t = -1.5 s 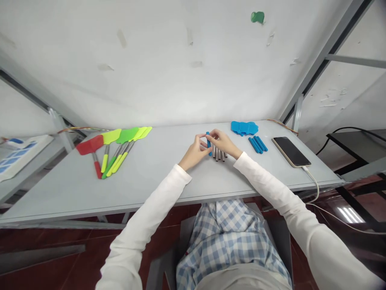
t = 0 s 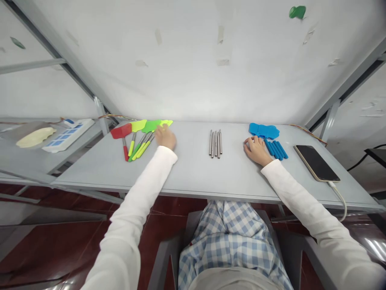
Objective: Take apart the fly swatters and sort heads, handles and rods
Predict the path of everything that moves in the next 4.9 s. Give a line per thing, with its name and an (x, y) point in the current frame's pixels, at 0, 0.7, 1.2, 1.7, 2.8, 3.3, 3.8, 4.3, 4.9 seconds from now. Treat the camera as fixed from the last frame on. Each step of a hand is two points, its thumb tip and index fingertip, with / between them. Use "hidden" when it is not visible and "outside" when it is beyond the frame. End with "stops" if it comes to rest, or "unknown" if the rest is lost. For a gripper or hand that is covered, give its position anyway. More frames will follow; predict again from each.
yellow swatter head: (166, 123) (194, 127) (247, 129) (245, 135) (227, 145) (247, 129) (253, 109) (290, 106) (275, 118)
yellow swatter handle: (143, 150) (171, 145) (196, 141) (199, 144) (195, 129) (202, 144) hidden hidden (215, 165)
metal rod: (151, 138) (183, 138) (220, 136) (218, 141) (207, 137) (220, 140) (234, 129) (240, 167) (225, 128)
left hand: (172, 134)/(169, 128) (180, 143)/(179, 140) (223, 139)/(221, 137) (227, 144)/(224, 144) (217, 135)/(210, 141) (233, 142)/(229, 139) (232, 135)/(222, 144) (225, 166)/(216, 175) (225, 130)/(220, 141)
right hand: (246, 146)/(246, 143) (244, 146)/(243, 144) (249, 124)/(247, 127) (249, 129)/(251, 138) (233, 151)/(234, 153) (254, 121)/(254, 130) (265, 91)/(259, 106) (303, 93)/(290, 105) (271, 105)/(279, 113)

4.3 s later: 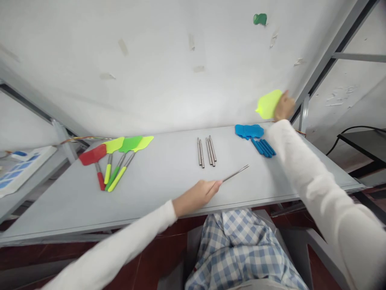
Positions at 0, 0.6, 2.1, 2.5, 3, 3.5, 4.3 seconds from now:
yellow swatter head: (269, 105) (257, 118) (261, 132) stops
yellow swatter handle: hidden (204, 180) (216, 181) (216, 161) (215, 145) (212, 146) (214, 150)
metal rod: (232, 176) (209, 137) (211, 145) (224, 131) (225, 133) (224, 133) hidden
left hand: (216, 175)/(209, 186) (210, 136)/(207, 148) (217, 151)/(221, 145) (221, 151)/(227, 147) (217, 144)/(221, 148) (215, 149)/(212, 149) (214, 144)/(211, 152)
right hand: (278, 92)/(268, 103) (251, 105)/(259, 112) (228, 117)/(223, 125) (227, 110)/(227, 118) (232, 119)/(227, 126) (225, 122)/(229, 130) unknown

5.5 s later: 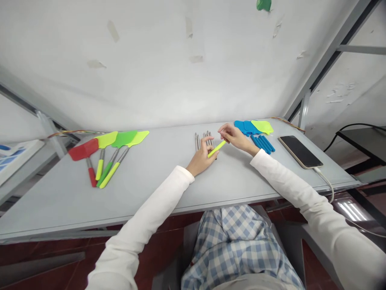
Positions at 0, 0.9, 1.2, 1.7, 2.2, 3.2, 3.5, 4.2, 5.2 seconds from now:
metal rod: (198, 143) (198, 143) (197, 147) (186, 152) (175, 150) stops
yellow swatter handle: (217, 148) (242, 138) (251, 150) (255, 151) (254, 148) stops
metal rod: hidden (219, 140) (206, 144) (193, 149) (191, 151) stops
yellow swatter head: (139, 138) (139, 138) (139, 138) (139, 138) (139, 138) (228, 138) (232, 143) (215, 139) (237, 129)
yellow swatter handle: (110, 175) (110, 175) (110, 175) (110, 175) (110, 175) (174, 155) (179, 146) (164, 139) (161, 144)
metal rod: (124, 155) (124, 155) (124, 155) (124, 155) (145, 153) (196, 148) (200, 144) (186, 140) (200, 137)
metal rod: (196, 143) (196, 143) (194, 145) (181, 150) (171, 150) stops
metal rod: (205, 141) (205, 141) (200, 144) (188, 150) (177, 149) stops
metal rod: (208, 141) (208, 141) (203, 144) (190, 151) (180, 147) stops
metal rod: (210, 139) (210, 139) (205, 142) (192, 148) (188, 150) stops
left hand: (219, 152)/(213, 140) (222, 154)/(225, 150) (213, 153)/(212, 152) (197, 153)/(197, 154) unknown
right hand: (219, 134)/(219, 135) (241, 140)/(239, 136) (244, 141)/(242, 139) (248, 140)/(244, 141) (244, 138)/(240, 139) (233, 145)/(238, 121) (235, 142)/(229, 133) (224, 134)/(212, 137) (249, 126)/(236, 128)

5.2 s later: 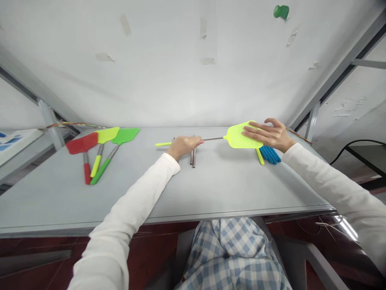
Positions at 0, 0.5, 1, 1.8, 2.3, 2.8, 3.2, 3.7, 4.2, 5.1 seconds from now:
yellow swatter head: (244, 135) (240, 142) (223, 143) (281, 123) (284, 122) (280, 135) stops
yellow swatter handle: (163, 144) (164, 142) (156, 144) (160, 139) (152, 140) (159, 131) (232, 178) (238, 169) (222, 143) (214, 142)
metal rod: (204, 140) (201, 142) (186, 144) (186, 139) (180, 140) (94, 67) (228, 125) (229, 122) (241, 110) (218, 126)
left hand: (204, 142)/(194, 145) (203, 143)/(195, 145) (206, 144)/(203, 144) (197, 137)/(191, 143) (190, 136)/(186, 142) (84, 40)/(100, 76) (238, 103)/(224, 117) (236, 103)/(234, 114) (225, 144)/(221, 152) (218, 142)/(215, 149)
right hand: (256, 133)/(241, 134) (242, 142)/(241, 142) (229, 129)/(228, 140) (293, 110)/(282, 123) (282, 111)/(280, 111) (269, 120)/(266, 121) (241, 101)/(228, 113) (223, 92)/(223, 109) (259, 78)/(253, 99) (221, 110)/(220, 121)

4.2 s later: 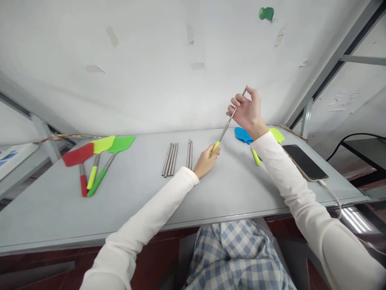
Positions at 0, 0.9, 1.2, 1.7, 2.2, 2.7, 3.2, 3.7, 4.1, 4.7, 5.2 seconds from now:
yellow swatter handle: (215, 148) (208, 147) (215, 145) (206, 163) (182, 149) (223, 142) (245, 154) hidden hidden hidden (251, 150)
metal rod: (233, 114) (211, 130) (219, 128) (253, 120) (201, 153) (195, 153) (189, 153) (183, 160) stops
green swatter head: (122, 144) (122, 144) (122, 144) (122, 144) (122, 144) (122, 144) (122, 144) (122, 144) (131, 145) (213, 137) (221, 145)
metal rod with green handle: (105, 170) (105, 170) (105, 170) (105, 170) (105, 170) (105, 170) (105, 170) (105, 170) (109, 173) (165, 151) (175, 153)
left hand: (220, 147)/(217, 155) (214, 145)/(212, 152) (220, 144)/(212, 153) (211, 156)/(202, 169) (186, 159)/(189, 144) (217, 153)/(215, 136) (197, 151)/(193, 144) (163, 142)/(164, 137) (133, 152)/(125, 148) (186, 144)/(191, 139) (195, 150)/(202, 146)
right hand: (249, 80)/(245, 101) (214, 113)/(214, 125) (215, 117)/(225, 124) (258, 92)/(266, 101) (199, 131)/(200, 134) (220, 135)/(220, 138) (237, 148)/(237, 145) (242, 147)/(237, 146) (238, 147)/(235, 147) (232, 145)/(238, 127) (228, 151)/(232, 130)

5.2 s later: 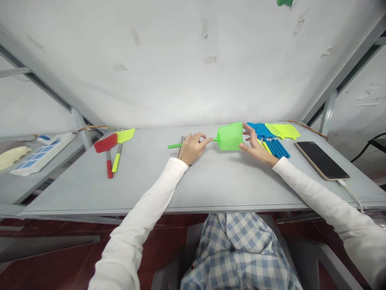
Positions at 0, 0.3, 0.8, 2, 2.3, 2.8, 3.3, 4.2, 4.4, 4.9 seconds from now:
green swatter head: (230, 136) (237, 140) (231, 143) (240, 136) (240, 134) (239, 127) (229, 115) (240, 125) (230, 127) (234, 131)
metal rod with green handle: (186, 144) (192, 149) (187, 149) (201, 154) (200, 154) (197, 153) (236, 164) (218, 194) (217, 176) (220, 161)
left hand: (205, 143)/(212, 140) (212, 146)/(216, 143) (209, 147)/(212, 145) (224, 146)/(221, 146) (221, 147)/(220, 147) (218, 143)/(218, 144) (241, 130)/(233, 137) (224, 149)/(219, 162) (216, 141)/(211, 151) (217, 136)/(215, 143)
right hand: (237, 145)/(242, 124) (242, 137)/(243, 123) (251, 138)/(244, 144) (241, 141)/(229, 139) (243, 137)/(232, 137) (241, 136)/(230, 130) (233, 126)/(223, 121) (245, 122)/(235, 120) (235, 129)/(227, 127) (236, 138)/(231, 133)

